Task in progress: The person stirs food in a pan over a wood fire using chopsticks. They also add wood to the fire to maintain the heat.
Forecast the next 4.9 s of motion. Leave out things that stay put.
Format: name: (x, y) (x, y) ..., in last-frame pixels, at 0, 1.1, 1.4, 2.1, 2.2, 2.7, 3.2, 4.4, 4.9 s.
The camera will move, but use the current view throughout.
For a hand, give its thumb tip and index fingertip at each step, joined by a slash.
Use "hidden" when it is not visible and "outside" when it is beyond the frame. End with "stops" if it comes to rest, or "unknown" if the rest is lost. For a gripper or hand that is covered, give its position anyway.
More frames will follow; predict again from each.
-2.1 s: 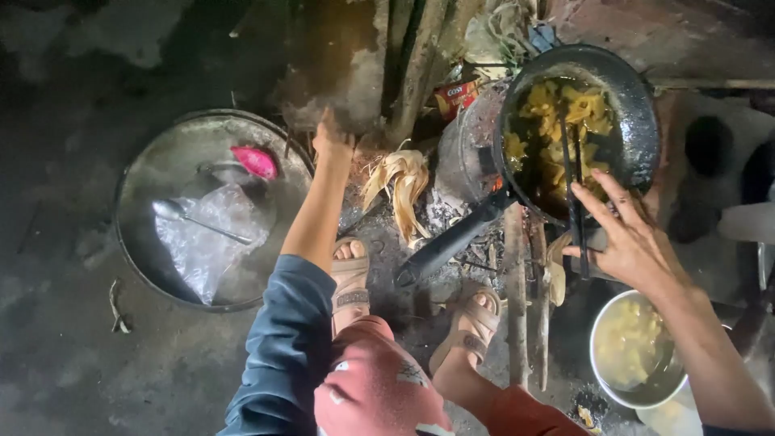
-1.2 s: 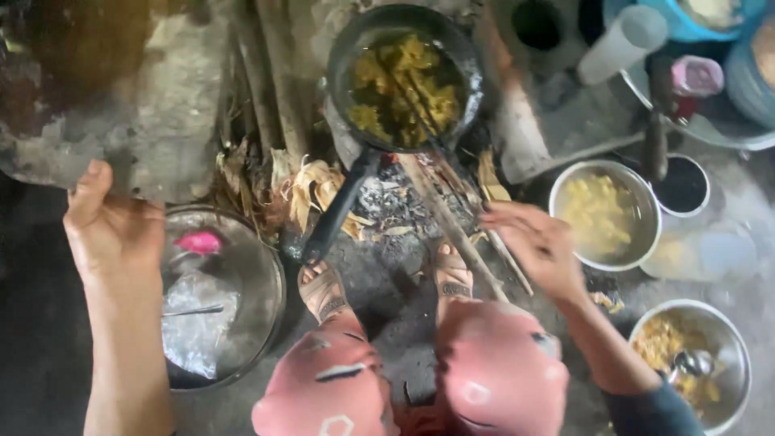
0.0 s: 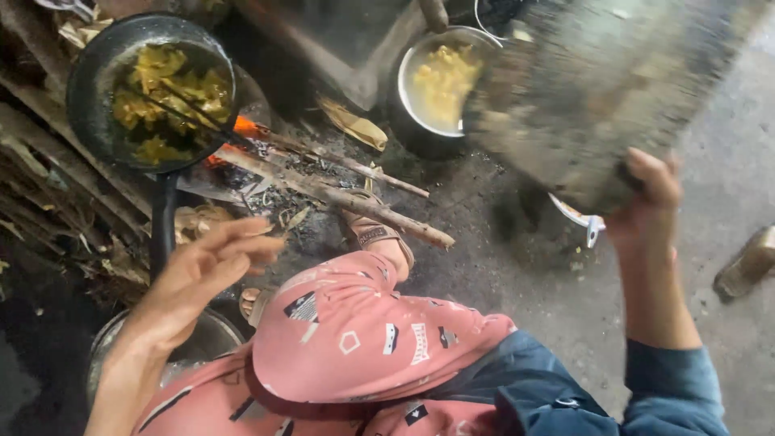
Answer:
worn wooden board: (605, 91) (657, 108) (621, 48) (695, 108) (681, 105) (651, 108) (631, 116) (630, 131) (630, 131)
left hand: (249, 264)/(264, 223) (259, 271)/(280, 248) (256, 272)/(276, 250) (238, 275)/(255, 252) (233, 272)/(250, 251) (236, 274)/(245, 254) (238, 260)/(250, 244) (188, 308)/(195, 295) (179, 293)/(181, 282)
right hand: (630, 158)/(628, 148) (656, 166)/(663, 165) (614, 88)/(621, 87) (695, 125)/(696, 122) (684, 124)/(681, 119) (664, 129)/(659, 124) (649, 163)/(652, 139) (692, 157)/(658, 175) (463, 147)/(462, 138)

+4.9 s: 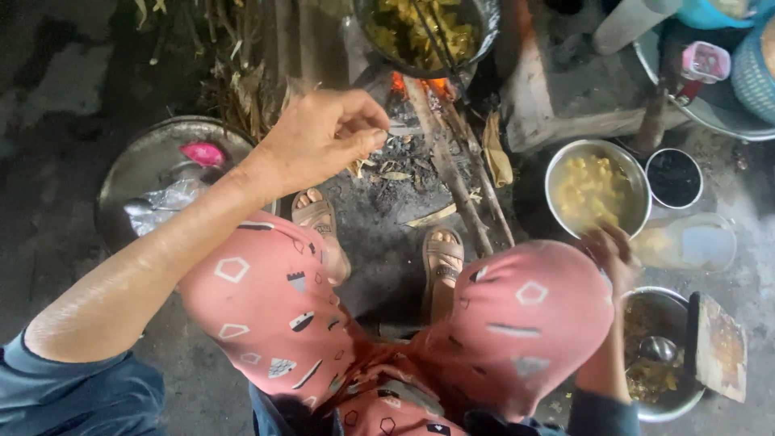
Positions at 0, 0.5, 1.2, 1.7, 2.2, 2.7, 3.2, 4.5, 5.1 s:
pair of black chopsticks: (438, 39) (438, 39) (438, 39) (438, 39) (438, 39) (438, 39) (438, 39) (438, 38) outside
left hand: (380, 141)/(383, 135) (337, 130)/(343, 125) (355, 136)/(359, 134) (354, 138)/(358, 135) (356, 142)/(361, 136) (356, 140)/(361, 137) (351, 135)/(352, 133) (165, 71)/(167, 68) (316, 109)/(324, 110)
right hand: (588, 237)/(591, 231) (496, 184)/(506, 172) (488, 187)/(494, 182) (483, 190)/(487, 184) (489, 193)/(492, 191) (491, 193)/(494, 189) (493, 188)/(492, 184) (452, 80)/(450, 68) outside

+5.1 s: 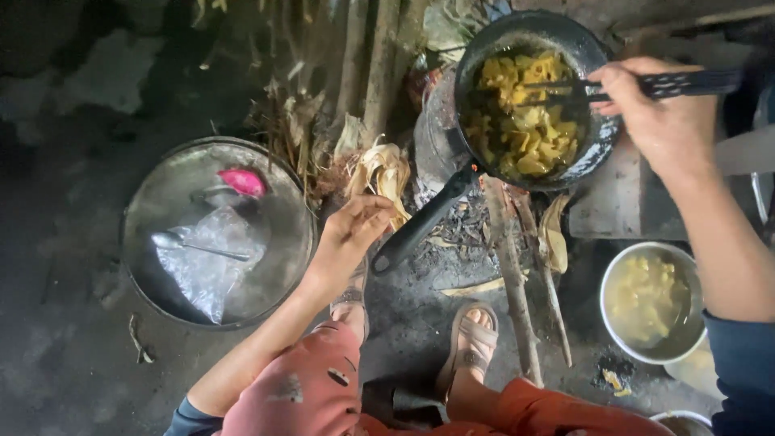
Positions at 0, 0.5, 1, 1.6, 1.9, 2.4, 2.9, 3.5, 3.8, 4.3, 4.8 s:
pair of black chopsticks: (630, 87) (684, 79) (655, 102) (683, 99) (723, 78) (659, 96) (651, 76) (728, 74) (707, 88) (729, 80) (691, 106)
left hand: (387, 217)/(394, 213) (411, 237)/(414, 221) (413, 236)/(413, 217) stops
right hand: (601, 72)/(590, 85) (647, 69)/(638, 69) (595, 121)/(587, 121) (591, 113)/(579, 110) (665, 74)/(662, 67) (580, 104)/(570, 107) (566, 80)/(556, 77) (643, 74)/(633, 78) (615, 100)/(605, 100) (660, 81)/(652, 79) (598, 120)/(586, 120)

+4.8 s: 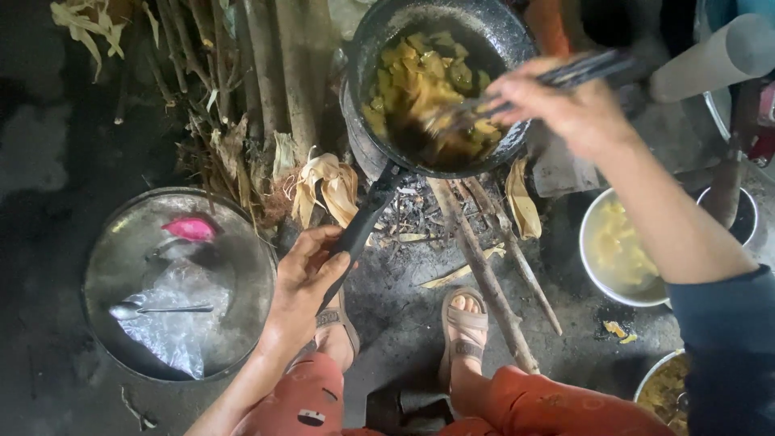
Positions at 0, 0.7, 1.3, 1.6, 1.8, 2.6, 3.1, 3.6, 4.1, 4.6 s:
pair of black chopsticks: (530, 91) (547, 111) (544, 95) (521, 98) (573, 42) (495, 92) (506, 91) (602, 39) (548, 70) (557, 62)
right hand: (505, 90)/(494, 93) (519, 110)/(506, 107) (511, 85)/(507, 95) (482, 92)/(476, 93) (547, 28)/(541, 34) (483, 74)/(474, 79) (476, 87)/(471, 91) (579, 28)/(575, 26) (526, 59)/(527, 64) (537, 42)/(532, 45)

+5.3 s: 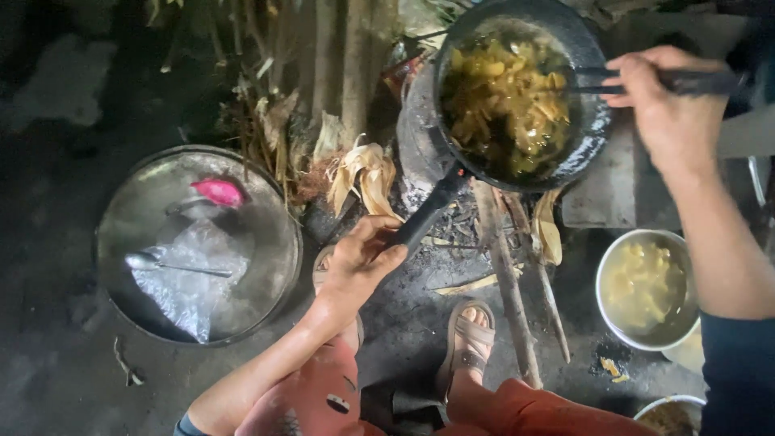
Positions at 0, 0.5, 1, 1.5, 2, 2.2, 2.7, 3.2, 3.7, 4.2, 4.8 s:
pair of black chopsticks: (636, 81) (521, 118) (514, 122) stops
short firewood stick: hidden hidden hidden hidden outside outside (489, 199) (533, 384) (546, 288) (516, 228) (496, 196)
left hand: (405, 250)/(401, 231) (334, 205)/(340, 198) (176, 57)/(179, 66) (265, 4)/(264, 8) (251, 29)/(253, 33) (221, 34)/(239, 34) (314, 198)/(313, 190) (441, 312)/(461, 328) (466, 298)/(482, 276) (461, 302)/(468, 282) (458, 305)/(466, 284)
right hand: (613, 65)/(604, 73) (563, 154)/(510, 122) (592, 116)/(566, 98) (632, 164)/(611, 145) (633, 165)/(607, 142) (633, 171)/(608, 148) (723, 286)/(735, 230) (582, 401)/(576, 370) (551, 342)/(551, 334) (514, 249)/(516, 255) (491, 183)/(491, 191)

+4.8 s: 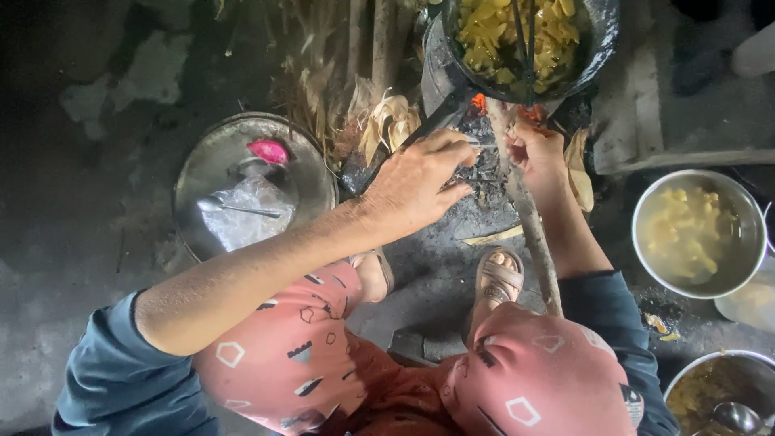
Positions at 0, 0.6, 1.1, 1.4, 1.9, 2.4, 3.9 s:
pair of black chopsticks: (526, 51) (526, 51) (526, 51) (526, 51) (526, 51) (526, 51) (546, 22)
black frying pan: (530, 36) (530, 36) (530, 36) (530, 36) (530, 36) (530, 36) (527, 18)
left hand: (467, 189)/(472, 168) (471, 192)/(473, 173) (470, 192)/(469, 178) (469, 193)/(468, 179) (463, 190)/(463, 176) (433, 165)/(430, 154) (431, 182)/(433, 131)
right hand: (514, 123)/(515, 132) (519, 125)/(518, 127) (514, 128)/(520, 131) (510, 128)/(520, 129) (522, 131)/(533, 132) (620, 109)/(625, 95) (552, 8)/(544, 22)

